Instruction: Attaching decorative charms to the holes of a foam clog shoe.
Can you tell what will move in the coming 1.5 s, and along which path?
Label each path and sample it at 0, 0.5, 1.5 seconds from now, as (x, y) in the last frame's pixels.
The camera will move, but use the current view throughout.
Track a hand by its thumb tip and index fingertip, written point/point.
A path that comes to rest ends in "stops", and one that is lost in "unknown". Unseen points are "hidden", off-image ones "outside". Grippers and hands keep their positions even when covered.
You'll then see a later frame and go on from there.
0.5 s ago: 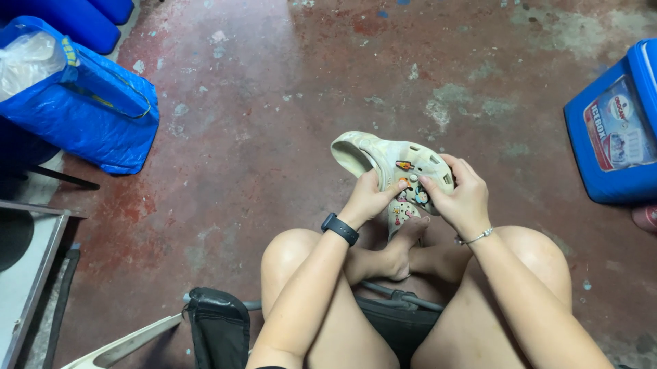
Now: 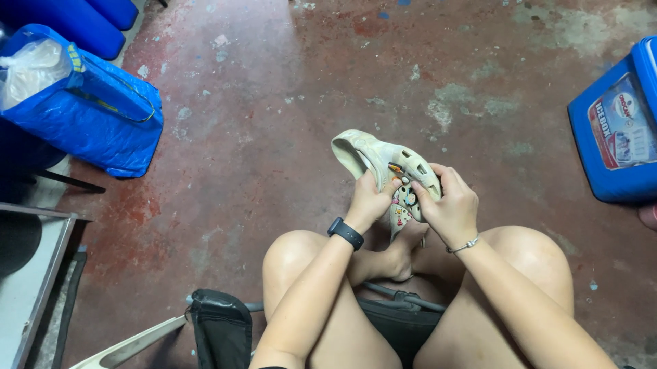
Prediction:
cream foam clog with charms: (388, 170) (359, 199) (356, 207)
left hand: (400, 176)/(391, 171) (368, 188)/(361, 188) (348, 168)/(390, 152)
right hand: (414, 182)/(427, 166) (438, 157)/(462, 138) (534, 140)/(439, 132)

